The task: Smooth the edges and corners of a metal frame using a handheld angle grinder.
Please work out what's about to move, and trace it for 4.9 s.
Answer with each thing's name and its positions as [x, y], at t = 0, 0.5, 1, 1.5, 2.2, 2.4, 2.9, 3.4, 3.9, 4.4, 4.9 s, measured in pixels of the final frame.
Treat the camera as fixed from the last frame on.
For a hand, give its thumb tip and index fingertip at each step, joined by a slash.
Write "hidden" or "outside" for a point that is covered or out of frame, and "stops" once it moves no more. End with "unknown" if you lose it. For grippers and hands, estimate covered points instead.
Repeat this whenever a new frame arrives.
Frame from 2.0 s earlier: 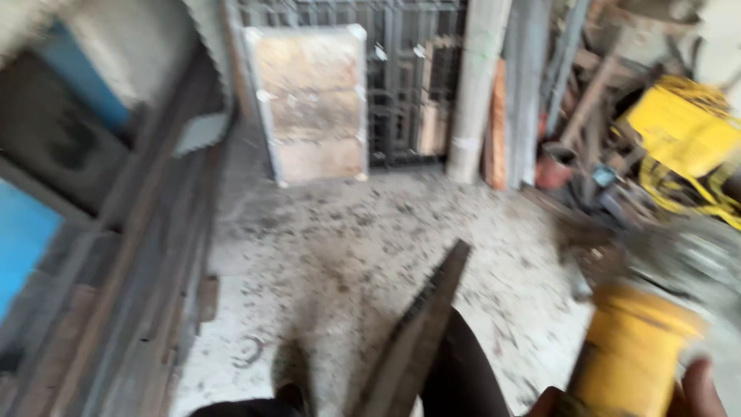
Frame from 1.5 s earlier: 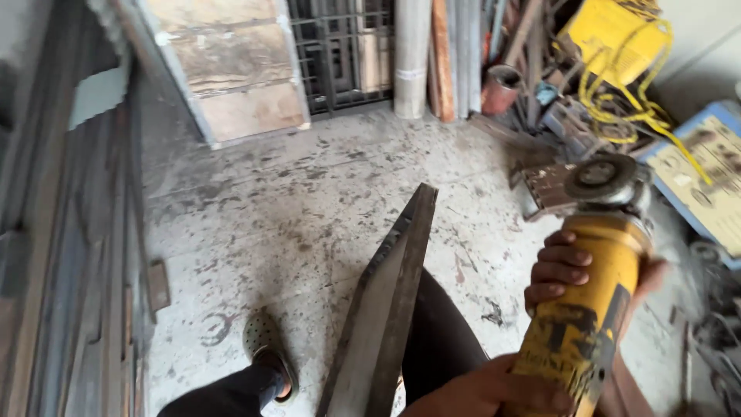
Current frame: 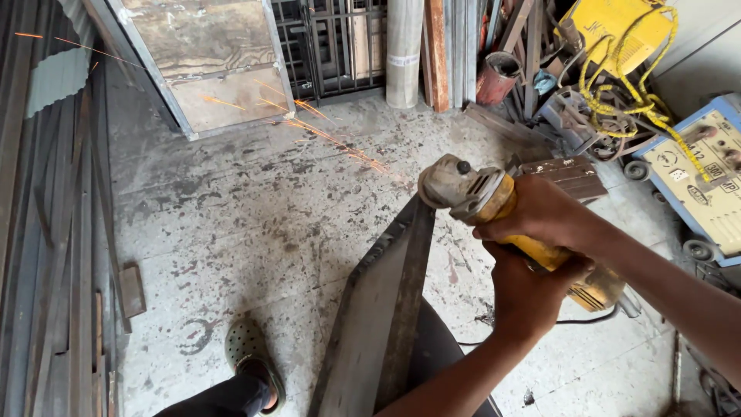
yellow angle grinder: [521, 229] [523, 228] [522, 221] [518, 218] [538, 217] [539, 217] [543, 218] [539, 219] [527, 213] [527, 205] [522, 202]
left hand: [590, 264]/[537, 227] [588, 264]/[527, 224] [587, 258]/[514, 217] [585, 253]/[518, 215] [597, 235]/[540, 210] [590, 230]/[545, 211] [594, 233]/[538, 215] [592, 236]/[536, 218] [583, 233]/[525, 209] [575, 225]/[516, 203] [575, 221]/[509, 200]
right hand: [482, 237]/[484, 215] [481, 231]/[492, 212] [484, 233]/[490, 212] [485, 233]/[494, 206] [483, 204]/[481, 190] [483, 200]/[482, 191] [482, 201]/[478, 191] [484, 200]/[482, 171] [478, 203]/[481, 179] [478, 198]/[478, 182] [475, 200]/[476, 174]

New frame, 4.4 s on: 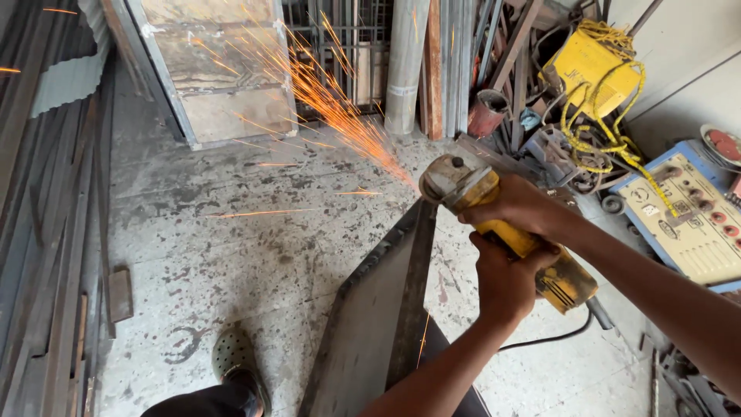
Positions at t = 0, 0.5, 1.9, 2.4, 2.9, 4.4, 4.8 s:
left hand: [553, 247]/[500, 226] [552, 244]/[494, 223] [561, 250]/[502, 229] [561, 252]/[504, 230] [563, 257]/[506, 232] [562, 258]/[502, 228] [566, 260]/[514, 236]
right hand: [466, 219]/[465, 206] [463, 221]/[464, 198] [475, 228]/[475, 210] [475, 230]/[480, 203] [477, 228]/[480, 210] [477, 236]/[478, 213] [479, 236]/[482, 216]

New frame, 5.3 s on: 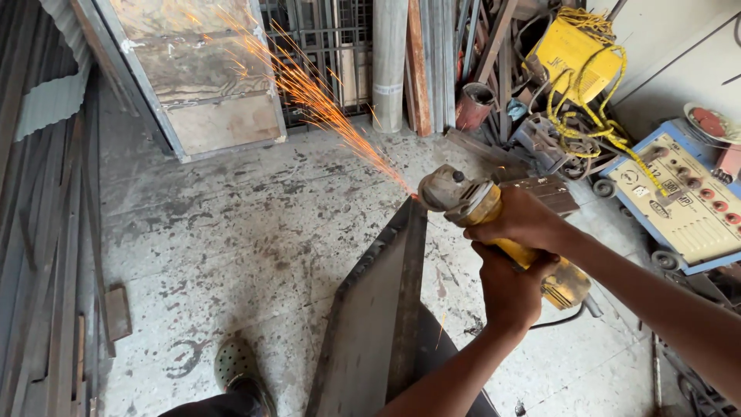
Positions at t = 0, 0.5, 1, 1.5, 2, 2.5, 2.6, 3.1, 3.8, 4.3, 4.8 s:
yellow angle grinder: [504, 234] [479, 236] [456, 252] [461, 254] [486, 244] [517, 190] [524, 188] [521, 184] [511, 180] [492, 199] [503, 206]
left hand: [559, 256]/[505, 234] [514, 273]/[472, 252] [483, 275]/[441, 265] [493, 276]/[449, 265] [516, 262]/[475, 242] [547, 220]/[504, 185] [555, 218]/[522, 191] [560, 207]/[511, 175] [548, 199]/[489, 172] [547, 209]/[490, 192] [545, 227]/[495, 212]
right hand: [473, 238]/[475, 220] [468, 246]/[464, 230] [449, 261]/[443, 243] [450, 258]/[445, 235] [458, 233]/[455, 220] [453, 171]/[459, 178] [458, 169]/[459, 178] [465, 159]/[471, 176] [453, 162]/[461, 176] [451, 190]/[453, 183] [468, 205]/[478, 193]

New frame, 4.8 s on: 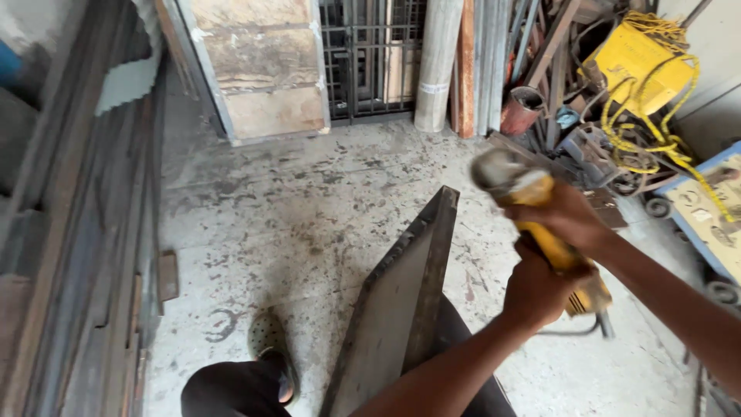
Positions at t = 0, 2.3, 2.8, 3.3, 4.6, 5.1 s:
yellow angle grinder: [544, 229] hidden hidden [639, 368] [565, 219] [545, 201]
dark metal frame with sheet panel: [394, 313] [257, 285] [260, 310] [366, 313] [409, 302] [409, 302]
left hand: [588, 258]/[535, 235] [250, 240]/[279, 217] [277, 253]/[299, 208] [400, 261]/[382, 221] [621, 257]/[578, 220] [597, 235]/[568, 204]

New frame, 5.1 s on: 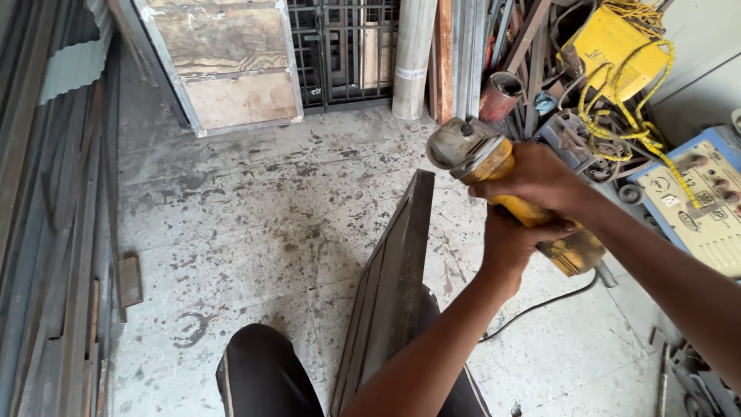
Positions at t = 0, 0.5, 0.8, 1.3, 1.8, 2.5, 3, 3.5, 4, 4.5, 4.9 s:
yellow angle grinder: [518, 195] [501, 188] [498, 187] [495, 187] [497, 183] [498, 176] stops
left hand: [567, 228]/[539, 197] [549, 206]/[532, 195] [546, 204]/[529, 192] [544, 200]/[522, 185] [550, 199]/[523, 181] [546, 191]/[502, 175] [551, 190]/[502, 173] [550, 189]/[504, 174] [550, 188]/[504, 174] [547, 186]/[501, 173] [555, 185]/[503, 170]
right hand: [480, 195]/[487, 180] [464, 192]/[477, 178] [460, 192]/[469, 177] [455, 192]/[458, 172] [461, 190]/[460, 166] [460, 187]/[458, 163] [462, 185]/[461, 164] [461, 185]/[460, 163] [460, 186]/[457, 164] stops

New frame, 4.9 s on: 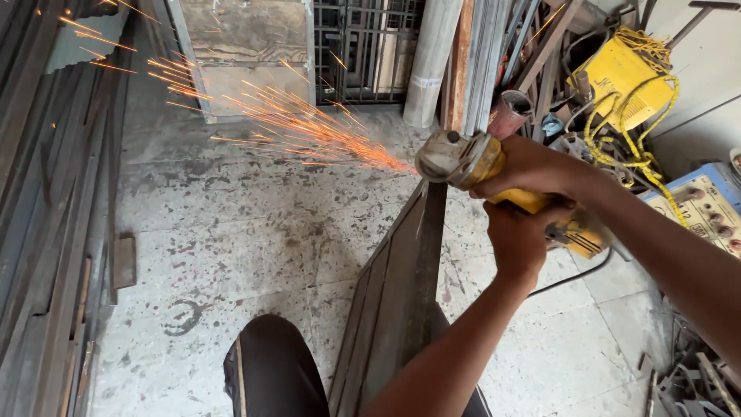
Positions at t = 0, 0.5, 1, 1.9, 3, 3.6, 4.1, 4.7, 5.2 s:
yellow angle grinder: [512, 190] [510, 187] [516, 186] [515, 190] [532, 193] [536, 197] stops
left hand: [571, 202]/[519, 185] [564, 203]/[519, 185] [566, 204]/[525, 186] [565, 206]/[534, 187] [579, 207]/[544, 188] [580, 202]/[554, 188] [577, 199]/[554, 187] [578, 197]/[558, 188] [576, 198]/[546, 183]
right hand: [478, 196]/[472, 172] [476, 194]/[473, 171] [476, 193]/[477, 173] [474, 192]/[475, 175] [484, 191]/[482, 177] [485, 188]/[485, 179] [485, 186]/[485, 178] [486, 183]/[486, 175] [484, 184]/[481, 173]

